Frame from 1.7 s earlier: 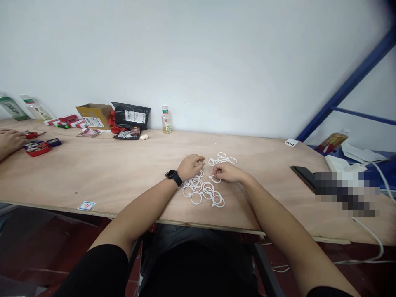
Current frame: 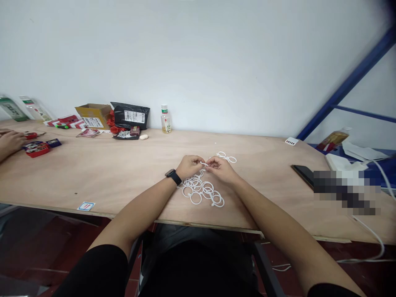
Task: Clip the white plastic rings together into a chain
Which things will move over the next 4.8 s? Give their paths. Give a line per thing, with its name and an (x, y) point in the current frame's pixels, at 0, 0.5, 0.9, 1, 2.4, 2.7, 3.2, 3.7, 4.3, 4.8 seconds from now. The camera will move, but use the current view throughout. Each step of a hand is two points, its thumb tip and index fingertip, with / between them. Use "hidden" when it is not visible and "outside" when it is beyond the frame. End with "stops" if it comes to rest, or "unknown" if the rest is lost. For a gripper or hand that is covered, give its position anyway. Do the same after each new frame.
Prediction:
white plastic ring: (205, 165) (213, 162) hidden hidden hidden hidden hidden hidden hidden hidden
white plastic ring: hidden (198, 172) (202, 172) (204, 168) (208, 163) (213, 162) hidden hidden hidden hidden
white plastic ring: hidden hidden hidden hidden (197, 173) (197, 173) (204, 162) (205, 163) (203, 163) (211, 162)
left hand: (202, 164)/(205, 164) (199, 160)/(202, 154) (202, 161)/(204, 159) (202, 161)/(206, 161) (199, 160)/(204, 154) (198, 158)/(201, 153) (199, 160)/(204, 157) (201, 161)/(205, 159) (196, 157)/(201, 156) (192, 166)/(192, 166)
right hand: (205, 168)/(206, 165) (213, 166)/(210, 163) (203, 172)/(200, 173) (204, 169)/(202, 170) (209, 163)/(209, 165) (212, 166)/(211, 165) (208, 165)/(207, 167) (209, 161)/(209, 164) (208, 164)/(207, 166) (210, 165)/(208, 161)

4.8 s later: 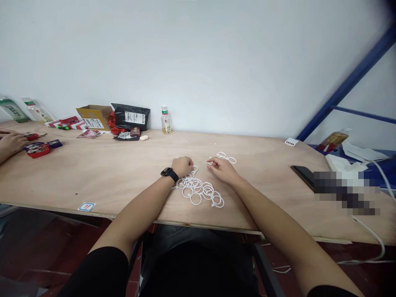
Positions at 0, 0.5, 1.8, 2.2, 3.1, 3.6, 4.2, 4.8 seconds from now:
white plastic ring: (194, 170) (201, 167) (211, 162) hidden hidden hidden hidden hidden
white plastic ring: hidden hidden hidden (195, 179) (204, 166) (204, 165) (202, 168) hidden
left hand: (192, 166)/(192, 167) (199, 162)/(202, 161) (198, 159)/(201, 155) (200, 159)/(201, 156) (201, 163)/(206, 163) (199, 164)/(206, 160) (198, 164)/(204, 165) (199, 161)/(203, 155)
right hand: (210, 165)/(207, 162) (205, 167)/(203, 168) (210, 166)/(207, 162) (198, 178)/(193, 177) (207, 164)/(206, 166) (208, 164)/(208, 167) (205, 167)/(205, 170) (202, 175)/(199, 173)

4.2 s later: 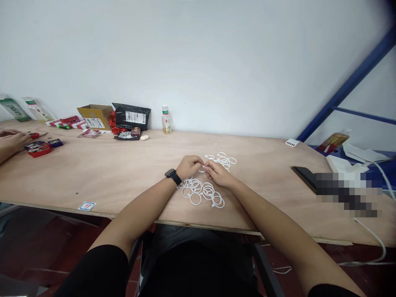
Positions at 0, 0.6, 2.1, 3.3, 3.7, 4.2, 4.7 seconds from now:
white plastic ring: hidden hidden hidden (193, 178) (201, 166) (203, 163) (212, 162)
left hand: (198, 164)/(204, 165) (200, 161)/(204, 155) (200, 163)/(204, 161) (197, 155)/(197, 150) (197, 156)/(201, 157) (201, 161)/(204, 160) (197, 159)/(200, 150)
right hand: (205, 167)/(206, 170) (203, 175)/(199, 173) (206, 170)/(205, 168) (195, 176)/(189, 176) (203, 167)/(201, 168) (207, 160)/(208, 164) (211, 163)/(210, 160)

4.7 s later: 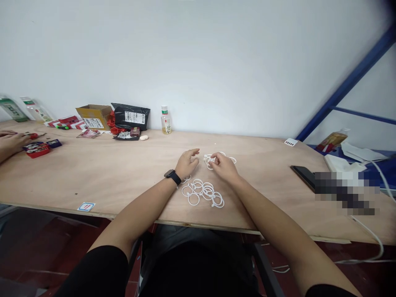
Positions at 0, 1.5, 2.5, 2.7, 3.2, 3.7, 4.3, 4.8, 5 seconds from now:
white plastic ring: hidden (217, 196) (217, 196) (217, 196) (217, 196) (208, 174) (207, 167) stops
left hand: (196, 159)/(200, 150) (204, 165)/(206, 165) (204, 167)/(206, 165) (203, 166)/(204, 167) (206, 167)/(210, 161) (203, 166)/(209, 163) (206, 166)/(209, 164) (204, 166)/(206, 165) (204, 166)/(204, 166)
right hand: (210, 163)/(210, 161) (208, 165)/(207, 166) (208, 164)/(208, 169) (205, 166)/(207, 171) (210, 170)/(211, 170) (209, 172)/(208, 173) (208, 164)/(206, 164) (206, 167)/(206, 167) (204, 168)/(206, 168)

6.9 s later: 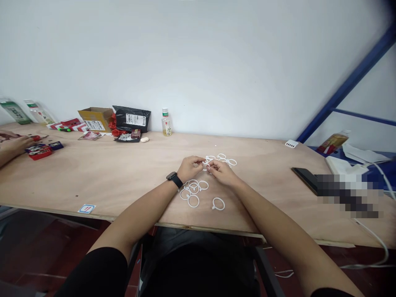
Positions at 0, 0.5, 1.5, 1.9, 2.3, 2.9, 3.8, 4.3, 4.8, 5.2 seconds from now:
white plastic ring: (203, 185) (203, 185) (206, 168) (205, 169) hidden hidden hidden hidden hidden hidden
white plastic ring: (218, 204) (218, 204) (218, 204) (218, 204) (219, 204) (210, 169) (207, 167) (212, 164) hidden hidden
white plastic ring: hidden hidden hidden hidden hidden (194, 188) (194, 188) (194, 188) (198, 186) (207, 165)
left hand: (202, 164)/(206, 161) (198, 163)/(203, 153) (206, 168)/(208, 167) (201, 167)/(205, 167) (198, 163)/(203, 158) (203, 164)/(206, 162) (203, 165)/(206, 163) (197, 161)/(202, 155) (197, 157)/(200, 156) (202, 162)/(205, 160)
right hand: (207, 168)/(207, 169) (210, 167)/(210, 162) (207, 167)/(208, 169) (205, 170)/(205, 170) (216, 196)/(210, 186) (210, 166)/(211, 166) (206, 169)/(207, 165) (208, 167)/(207, 162) (197, 182)/(197, 183) (208, 162)/(209, 163)

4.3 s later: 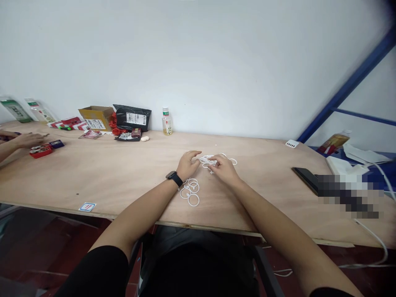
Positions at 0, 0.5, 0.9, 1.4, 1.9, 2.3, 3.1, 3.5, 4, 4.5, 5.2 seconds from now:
white plastic ring: (194, 187) (198, 186) (207, 165) (205, 164) (205, 164) (209, 165) hidden hidden hidden hidden hidden
white plastic ring: (194, 200) (194, 200) (194, 200) (194, 200) (194, 200) (194, 200) (203, 172) (208, 168) (204, 167) hidden hidden
white plastic ring: hidden hidden (194, 180) (194, 180) (194, 180) (194, 180) (194, 180) (194, 180) (194, 180) (195, 179) (203, 166)
left hand: (197, 160)/(202, 154) (198, 157)/(200, 155) (202, 161)/(205, 160) (201, 162)/(205, 160) (200, 163)/(205, 162) (197, 160)/(203, 153) (198, 156)/(201, 157) (205, 165)/(207, 163) (199, 164)/(203, 165) (191, 152)/(193, 150) (203, 167)/(206, 165)
right hand: (208, 166)/(208, 162) (197, 181)/(197, 183) (208, 162)/(210, 162) (206, 163)/(210, 162) (205, 165)/(209, 164) (207, 164)/(209, 162) (203, 169)/(204, 171) (208, 165)/(209, 167) (202, 169)/(204, 169) (200, 181)/(195, 179) (206, 164)/(205, 167)

